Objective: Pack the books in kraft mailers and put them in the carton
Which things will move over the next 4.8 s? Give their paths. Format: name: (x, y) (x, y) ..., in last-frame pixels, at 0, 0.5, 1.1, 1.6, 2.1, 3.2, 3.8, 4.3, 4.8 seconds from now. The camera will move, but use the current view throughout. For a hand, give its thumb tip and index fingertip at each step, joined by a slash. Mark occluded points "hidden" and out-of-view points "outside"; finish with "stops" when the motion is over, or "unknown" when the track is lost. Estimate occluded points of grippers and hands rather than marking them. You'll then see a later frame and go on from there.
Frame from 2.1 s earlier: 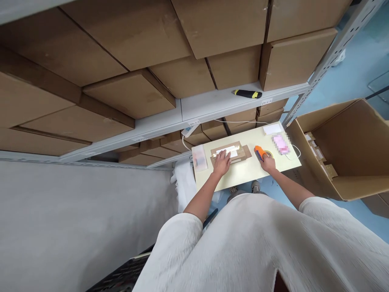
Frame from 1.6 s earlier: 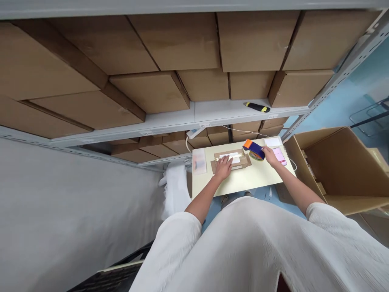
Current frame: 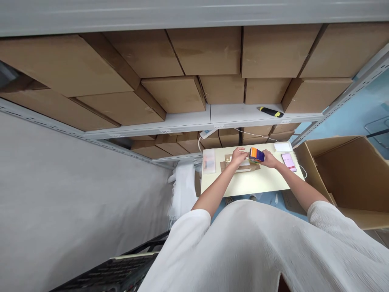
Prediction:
orange and blue tape dispenser: (257, 155) (249, 155) (247, 154) (244, 155) (245, 155) (250, 156) (276, 154) (265, 157) (263, 157)
left hand: (249, 153)/(245, 150) (237, 156)/(230, 150) (221, 160)/(215, 157) (225, 162)/(221, 158) (227, 164)/(226, 159) (234, 167)/(233, 154) stops
right hand: (259, 163)/(260, 157) (252, 162)/(254, 156) (253, 159)/(253, 154) (252, 159)/(252, 154) (253, 159)/(252, 154) (257, 162)/(256, 156) (285, 159)/(282, 155) (273, 162)/(269, 157) (269, 162)/(265, 156)

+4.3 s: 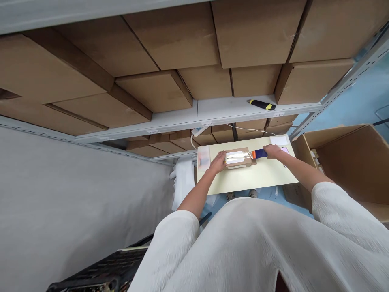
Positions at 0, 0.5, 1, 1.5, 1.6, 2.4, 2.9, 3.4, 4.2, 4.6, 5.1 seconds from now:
small cardboard box: (237, 158) (237, 158) (237, 159) (237, 158) (237, 159) (236, 158) (234, 151) (236, 160) stops
orange and blue tape dispenser: (260, 153) (257, 154) (263, 155) (268, 160) stops
left hand: (227, 165)/(227, 152) (227, 165)/(228, 152) (226, 165)/(228, 151) (226, 165)/(228, 153) (226, 165)/(228, 154) (223, 154)/(224, 152) (221, 152)/(220, 151) (226, 163)/(220, 155) (222, 163)/(218, 156) (211, 162)/(209, 154) (220, 160)/(222, 156)
right hand: (268, 158)/(264, 152) (264, 157)/(260, 152) (261, 158)/(269, 157) (268, 165)/(270, 164) (267, 164)/(269, 162) (247, 151)/(248, 147) (246, 148)/(248, 148) (248, 159)/(248, 158) (245, 160)/(246, 159) (256, 162)/(253, 162) (246, 155)/(244, 155)

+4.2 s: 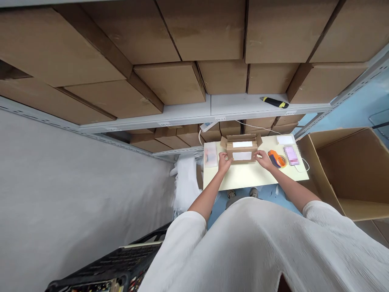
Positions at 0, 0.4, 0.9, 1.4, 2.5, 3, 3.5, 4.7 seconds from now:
pale pink wrapped book: (210, 154) (210, 154) (210, 154) (210, 154) (210, 154) (211, 154) (212, 154) (222, 136)
left hand: (231, 159)/(227, 152) (221, 157)/(218, 150) (229, 155)/(231, 152) (228, 155)/(227, 157) (233, 163)/(232, 153) unknown
right hand: (254, 156)/(254, 155) (264, 159)/(261, 158) (256, 151)/(254, 152) (257, 152)/(256, 150) (251, 162)/(246, 143) (252, 163)/(247, 143) (252, 163)/(248, 143) (251, 162)/(249, 141)

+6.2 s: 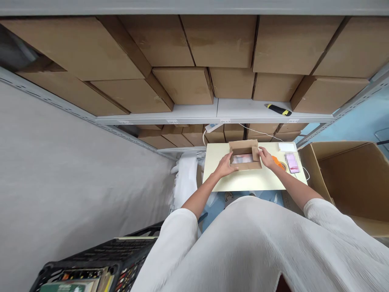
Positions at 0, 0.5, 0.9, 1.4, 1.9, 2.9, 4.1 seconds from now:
orange and blue tape dispenser: (279, 165) (279, 165) (279, 165) (279, 165) (275, 162) (276, 158) (257, 150)
left hand: (237, 168)/(233, 152) (237, 168)/(235, 154) (234, 158)/(230, 145) (234, 162)/(239, 153) (236, 162)/(238, 155) (235, 162)/(237, 155) (239, 150)/(240, 148)
right hand: (259, 150)/(258, 147) (258, 150)/(257, 148) (256, 143)/(258, 137) (254, 157)/(253, 153) (272, 163)/(273, 161) (280, 160)/(279, 159) (257, 159)/(261, 153)

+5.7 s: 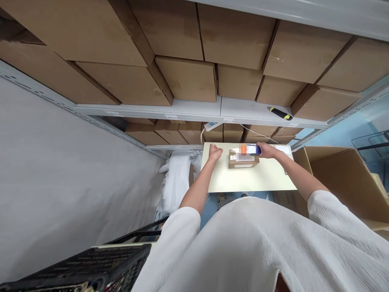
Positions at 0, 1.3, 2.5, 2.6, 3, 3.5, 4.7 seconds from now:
orange and blue tape dispenser: (250, 149) (251, 151) (278, 153) (277, 154) (267, 156) (263, 156) (250, 113)
right hand: (258, 157)/(258, 151) (259, 157)/(257, 152) (286, 158)/(282, 154) (286, 158)/(282, 154) (276, 162)/(271, 156) (266, 163)/(265, 155) (255, 120)/(253, 112)

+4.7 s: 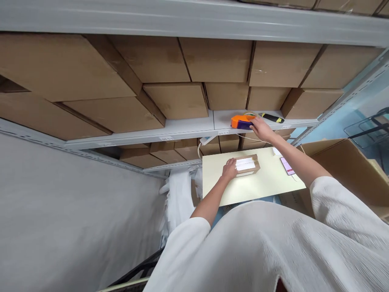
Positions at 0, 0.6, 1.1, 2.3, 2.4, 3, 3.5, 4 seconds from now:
orange and blue tape dispenser: (243, 122) (239, 118) (238, 115) stops
white label sheet: (277, 152) (277, 152) (277, 152) (277, 152) (277, 152) (280, 147) (284, 145) (285, 144)
left hand: (237, 171)/(237, 160) (237, 172)/(238, 162) (244, 170)/(248, 160) (278, 161)/(278, 157) (280, 160)/(280, 156) (283, 155)/(284, 152) (285, 149)/(285, 147) (283, 150)/(283, 146)
right hand: (249, 128)/(246, 120) (247, 122)/(245, 114) (272, 163)/(269, 161) (282, 161)/(281, 152) (282, 161)/(281, 152) (288, 151)/(284, 150) (286, 145)/(288, 146) (285, 146)/(288, 147)

